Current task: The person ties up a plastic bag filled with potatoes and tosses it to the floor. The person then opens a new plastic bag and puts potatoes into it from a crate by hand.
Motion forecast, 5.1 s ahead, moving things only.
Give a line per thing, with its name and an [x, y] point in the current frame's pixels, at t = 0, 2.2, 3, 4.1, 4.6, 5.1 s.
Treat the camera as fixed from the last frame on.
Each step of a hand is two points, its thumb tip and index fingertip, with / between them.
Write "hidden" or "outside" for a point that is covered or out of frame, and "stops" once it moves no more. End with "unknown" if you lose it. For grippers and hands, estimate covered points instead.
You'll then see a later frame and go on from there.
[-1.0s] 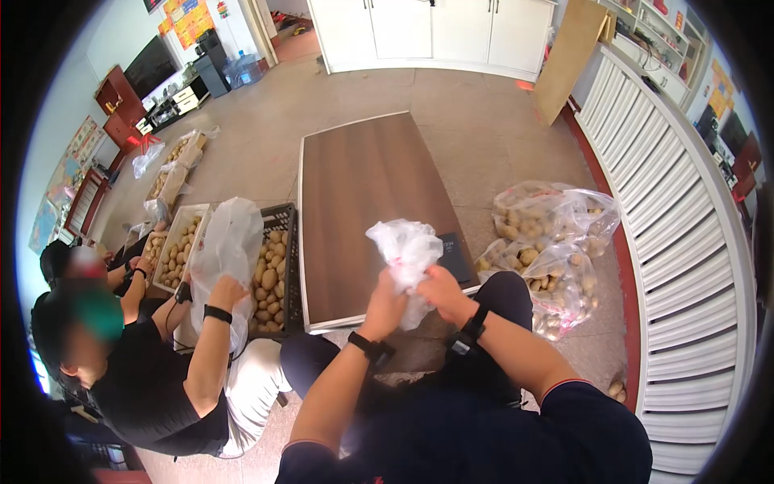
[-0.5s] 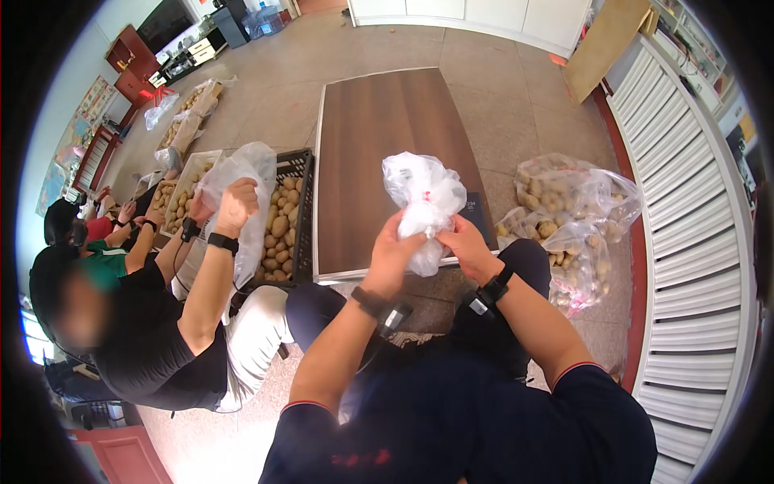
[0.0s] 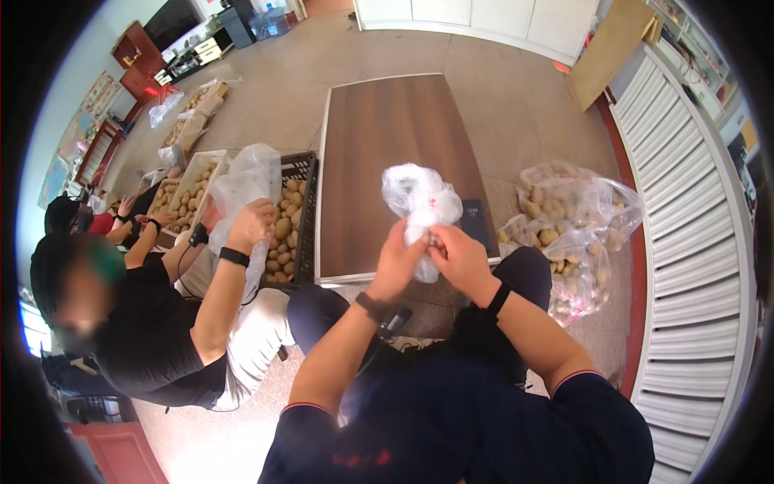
crumpled white plastic bag: [422, 208] [527, 82] [429, 33] stops
left hand: [427, 238]/[414, 219] [331, 212]/[335, 213] [337, 208]/[337, 210] [363, 206]/[363, 209] stops
right hand: [434, 248]/[435, 234] [570, 128]/[569, 118] [520, 347]/[521, 351] [535, 270]/[548, 260] [534, 264]/[538, 274] [546, 250]/[542, 253]

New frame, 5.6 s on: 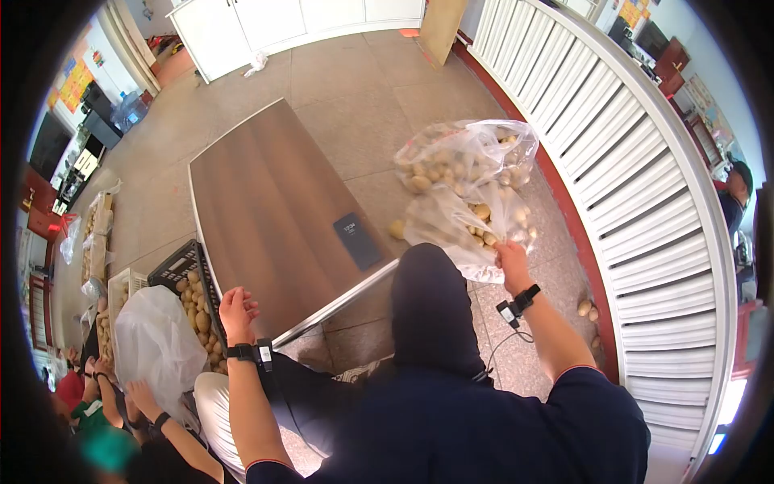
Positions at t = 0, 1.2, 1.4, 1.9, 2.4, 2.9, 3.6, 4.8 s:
small round potato: [397, 229] [397, 229] [397, 229] [394, 235] [391, 226] [485, 223] hidden hidden
left hand: [240, 290]/[243, 289] [293, 280]/[279, 267] [296, 284]/[281, 265] [301, 283]/[283, 264] [301, 282]/[283, 264] [301, 282]/[283, 264] [301, 284]/[283, 267] [231, 291]/[233, 288]
right hand: [495, 243]/[498, 249] [412, 211]/[408, 199] [395, 216]/[390, 210] [396, 230]/[391, 228] [395, 225]/[391, 211] [478, 217]/[490, 212] [492, 252]/[495, 246] [459, 274]/[458, 279]

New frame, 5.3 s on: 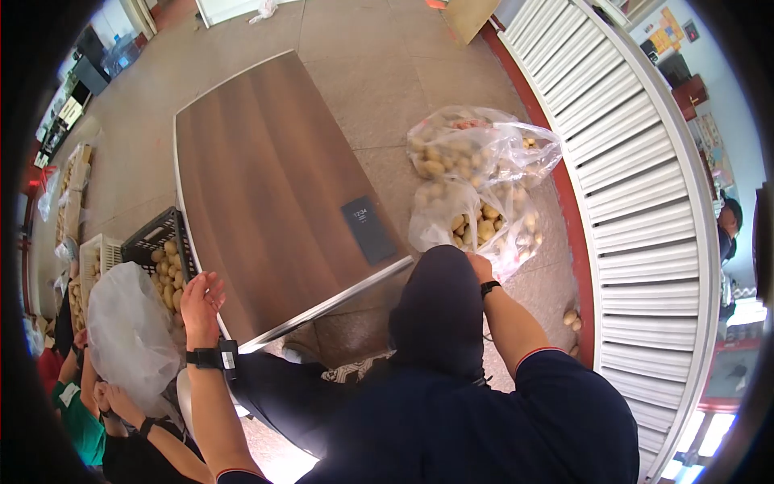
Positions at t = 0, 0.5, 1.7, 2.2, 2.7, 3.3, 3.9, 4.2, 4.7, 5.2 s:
clear plastic bag of potatoes: [475, 226] [464, 213] [533, 244] [601, 190] hidden [144, 121] [188, 190] [213, 200] [249, 209] [249, 209]
left hand: [200, 277]/[205, 273] [222, 255]/[228, 255] [222, 186]/[235, 214] [197, 284]/[217, 309] [146, 386]/[175, 394] outside outside outside outside [323, 359]/[325, 354]
right hand: [460, 255]/[461, 259] [501, 222]/[495, 221] [625, 273]/[622, 285] [711, 170]/[712, 194] unknown

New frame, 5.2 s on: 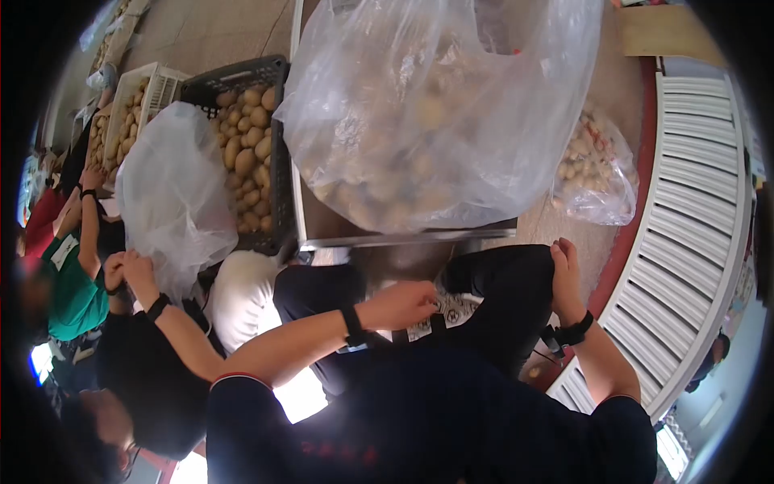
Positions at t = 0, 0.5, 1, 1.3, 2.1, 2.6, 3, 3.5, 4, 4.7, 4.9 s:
clear plastic bag of potatoes: [429, 115] [429, 115] [429, 115] [429, 115] [429, 115] [429, 115] [429, 115] [429, 115] [402, 114] [392, 136] [383, 140]
left hand: [435, 311]/[431, 303] [476, 327]/[475, 312] [485, 339]/[481, 329] [487, 350]/[487, 342] [468, 366]/[469, 358] [471, 373]/[477, 357] [413, 263]/[419, 254] [370, 232]/[375, 229] [306, 214]/[315, 204] [366, 215]/[357, 184] [336, 189]/[313, 165]
right hand: [555, 248]/[558, 241] [547, 296]/[542, 286] [542, 327]/[544, 313] [552, 321]/[550, 314] [481, 434]/[478, 423] [531, 304]/[529, 299] [493, 336]/[492, 333] [492, 392]/[492, 390] [452, 165]/[467, 118] [451, 243]/[459, 213] [462, 156]/[476, 110]

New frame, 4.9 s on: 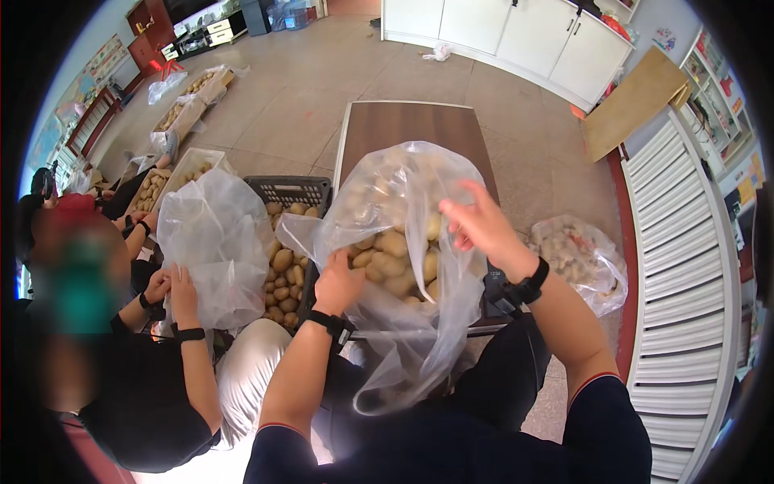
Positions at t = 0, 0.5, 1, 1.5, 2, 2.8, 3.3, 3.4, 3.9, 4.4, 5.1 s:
left hand: [363, 270]/[348, 251] [345, 255]/[322, 239] [361, 264]/[345, 242] [365, 271]/[351, 253] [380, 280]/[370, 264] [415, 336]/[415, 329] [423, 322]/[421, 315] [418, 311]/[418, 304] [370, 284]/[374, 280] [384, 293]/[384, 288] [382, 297]/[382, 292]
right hand: [448, 207]/[457, 192] [429, 268]/[445, 247] [453, 160]/[448, 152] [451, 171]/[445, 158] [441, 271]/[448, 249] [467, 303]/[470, 283] [444, 320]/[442, 302] [435, 313]/[432, 296] [427, 312]/[422, 296] [428, 314]/[428, 295] [432, 324]/[433, 292]

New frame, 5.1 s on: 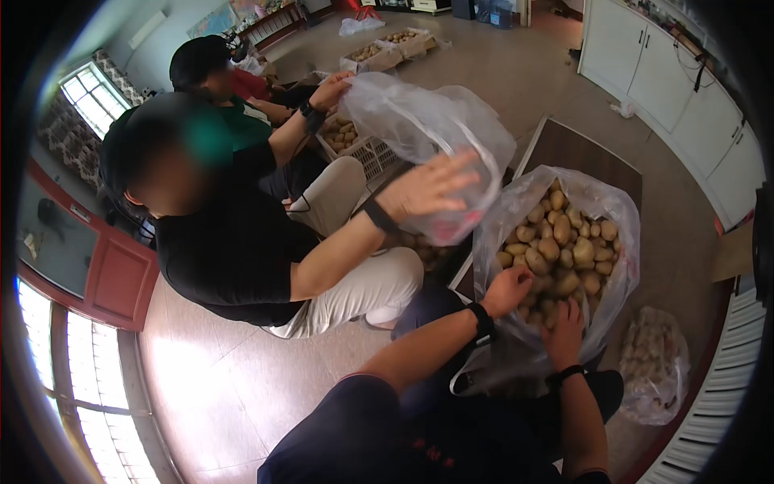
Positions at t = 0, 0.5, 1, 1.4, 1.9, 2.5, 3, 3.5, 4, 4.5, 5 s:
large oblong potato: hidden hidden hidden hidden hidden hidden hidden [565, 318] [576, 313] [556, 306] [549, 277]
left hand: [530, 281]/[530, 278] [529, 277]/[530, 272] [527, 283]/[527, 283] [533, 288]/[535, 285] [537, 291]/[537, 288] [529, 286]/[528, 283] [534, 291]/[532, 286] [534, 296]/[533, 288] [542, 313]/[545, 287] [550, 322]/[556, 283] [549, 295]/[541, 291]
right hand: [545, 329]/[563, 302] [546, 331]/[562, 304] [553, 325]/[560, 311] [556, 328]/[565, 310] [547, 331]/[563, 306] [548, 333]/[561, 306] [555, 333]/[564, 309] [559, 329]/[567, 308] [572, 323]/[582, 302] [576, 303]/[565, 297] [573, 298]/[551, 303]

